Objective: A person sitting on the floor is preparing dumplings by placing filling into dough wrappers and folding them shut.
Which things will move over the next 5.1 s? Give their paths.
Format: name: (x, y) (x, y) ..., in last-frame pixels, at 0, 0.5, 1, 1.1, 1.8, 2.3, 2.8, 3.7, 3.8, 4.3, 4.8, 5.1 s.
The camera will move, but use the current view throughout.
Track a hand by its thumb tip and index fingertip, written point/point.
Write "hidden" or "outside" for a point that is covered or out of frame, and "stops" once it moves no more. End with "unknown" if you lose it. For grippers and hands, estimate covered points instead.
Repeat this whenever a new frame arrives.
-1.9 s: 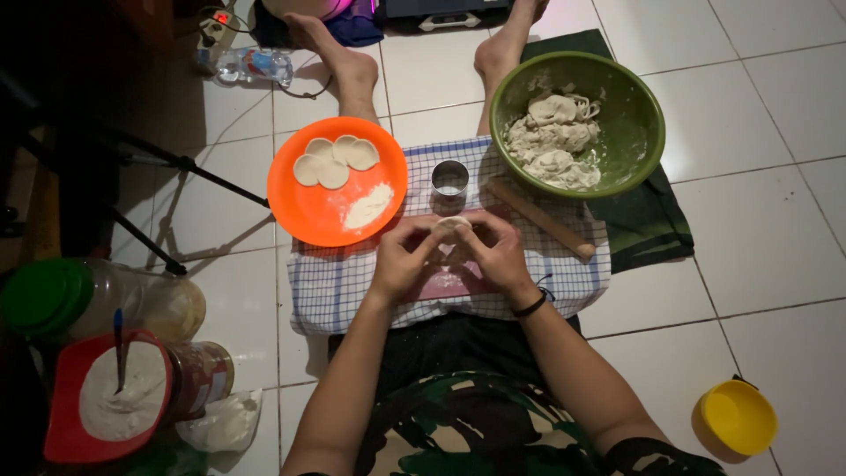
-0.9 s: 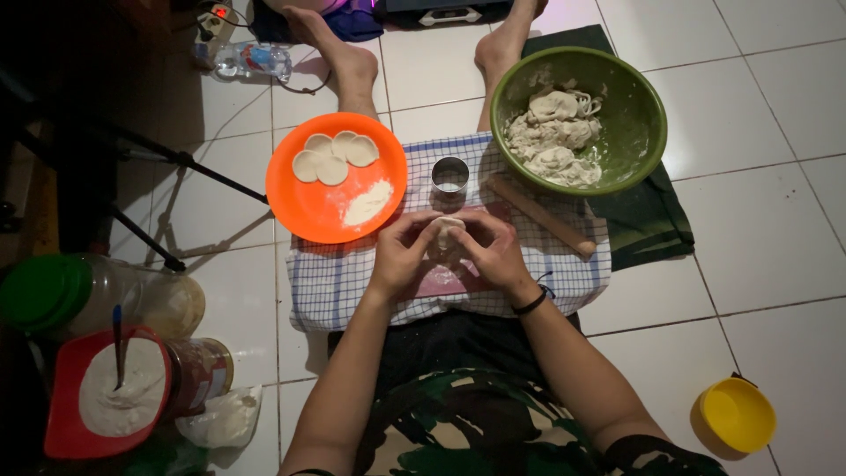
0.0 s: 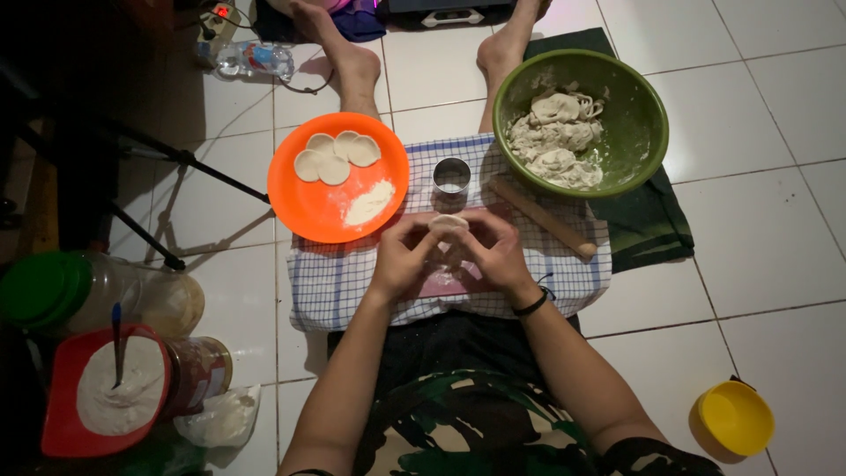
left hand: (441, 228)/(436, 219) (446, 234)/(440, 221) (440, 226)/(441, 220) (438, 224)/(439, 217) (446, 237)/(442, 219) (445, 231)/(442, 219) (447, 229)/(444, 219) (446, 233)/(444, 225) (443, 230)/(440, 225) (452, 245)/(448, 231) (447, 231)/(444, 223) (443, 231)/(441, 220)

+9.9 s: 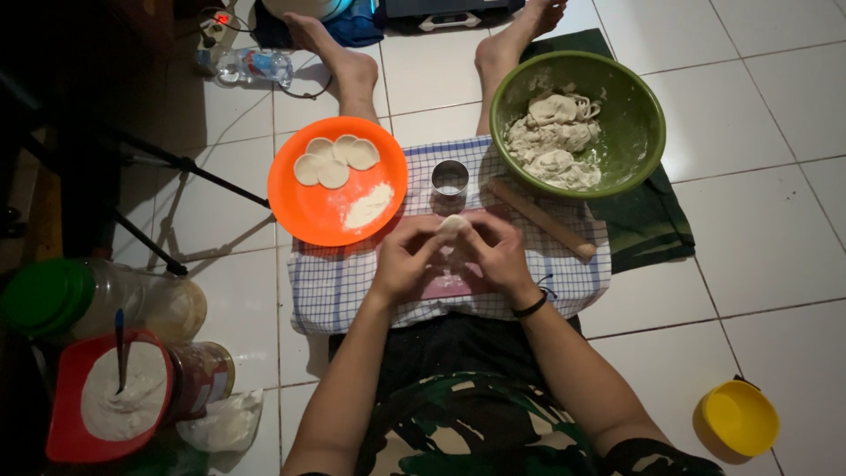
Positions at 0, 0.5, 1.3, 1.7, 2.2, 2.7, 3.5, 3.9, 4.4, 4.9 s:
left hand: (442, 229)/(438, 221) (449, 240)/(446, 226) (448, 234)/(445, 232) (451, 242)/(444, 222) (441, 229)/(437, 222) (446, 236)/(441, 225) (447, 245)/(444, 227) (444, 223)/(444, 219) (441, 235)/(437, 232) (452, 250)/(446, 228)
right hand: (457, 226)/(454, 218) (453, 236)/(454, 227) (450, 239)/(452, 225) (456, 234)/(457, 227) (446, 244)/(449, 215) (449, 237)/(449, 227) (462, 223)/(461, 216) (443, 244)/(444, 221) (450, 239)/(451, 222) (460, 229)/(459, 232)

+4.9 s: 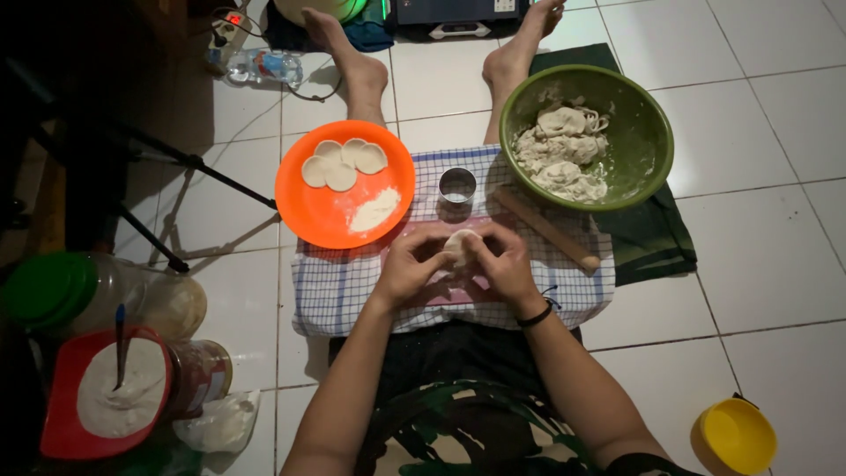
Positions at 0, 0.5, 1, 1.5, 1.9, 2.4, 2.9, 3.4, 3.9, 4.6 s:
round white dough wrapper: (460, 247) (451, 247) (451, 243) (458, 235) (450, 238) (452, 242) (457, 234) (450, 237) (449, 234) (455, 228)
left hand: (458, 256)/(453, 234) (437, 233)/(439, 227) (448, 245)/(447, 236) (461, 253)/(450, 241) (445, 232)/(441, 222) (447, 233)/(446, 231) (459, 251)/(452, 221) (448, 234)/(445, 227) (450, 232)/(448, 225) (445, 229)/(442, 221)
right hand: (466, 235)/(465, 238) (450, 248)/(450, 235) (455, 252)/(454, 227) (464, 235)/(460, 229) (453, 244)/(455, 234) (452, 248)/(452, 218) (458, 238)/(461, 229) (451, 244)/(453, 231) (453, 246)/(453, 226) (463, 229)/(463, 220)

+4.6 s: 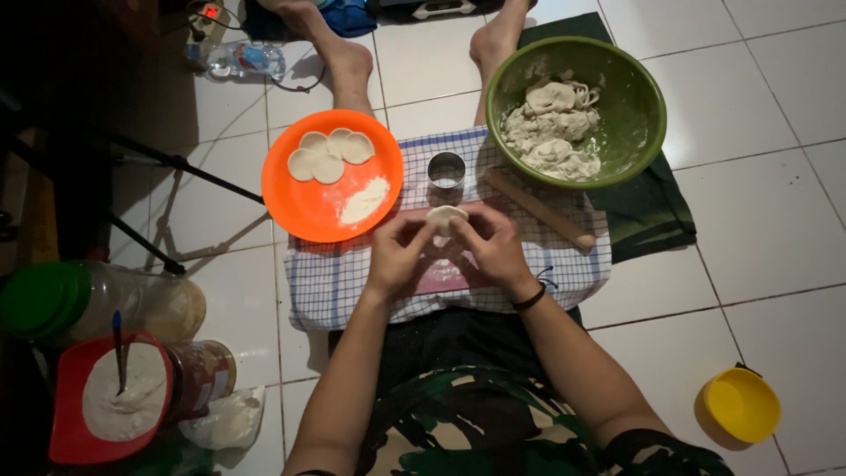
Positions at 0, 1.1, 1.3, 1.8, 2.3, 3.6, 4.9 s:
left hand: (435, 219)/(433, 212) (441, 223)/(438, 219) (439, 229)/(436, 223) (429, 217)/(430, 214) (438, 226)/(433, 211) (441, 224)/(439, 205) (445, 236)/(438, 219)
right hand: (453, 219)/(453, 209) (438, 235)/(439, 217) (445, 229)/(447, 223) (442, 233)/(442, 214) (452, 222)/(452, 217) (445, 227)/(446, 216) (444, 233)/(445, 226)

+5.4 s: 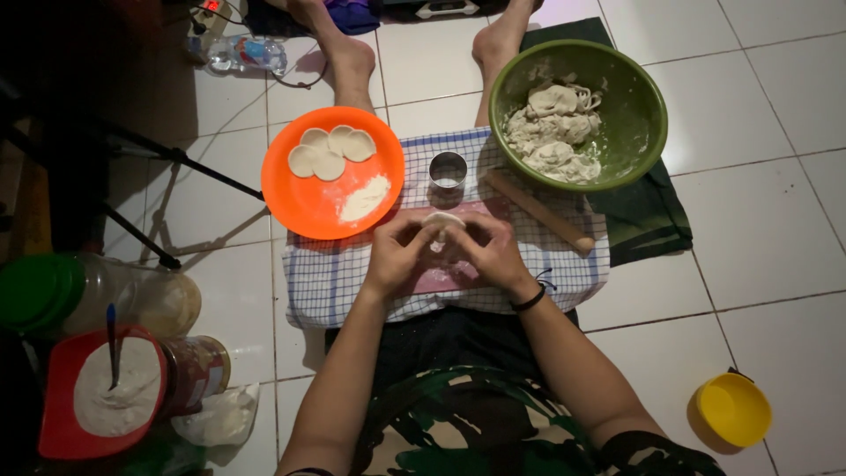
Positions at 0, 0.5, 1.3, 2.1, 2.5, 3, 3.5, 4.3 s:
round white dough wrapper: (443, 222) (442, 226) (443, 220) (437, 229) (437, 225) (367, 185) (343, 199) (425, 224)
left hand: (441, 226)/(438, 221) (442, 224)/(441, 221) (445, 227)/(444, 217) (431, 217)/(431, 217) (435, 236)/(428, 211) (412, 249)/(408, 248) (408, 252)/(404, 253) (423, 237)/(419, 222)
right hand: (445, 232)/(445, 222) (441, 236)/(439, 214) (445, 232)/(444, 202) (438, 241)/(437, 217) (446, 225)/(444, 220) (371, 185)/(371, 177) (351, 189)/(352, 185) (438, 220)/(437, 216)

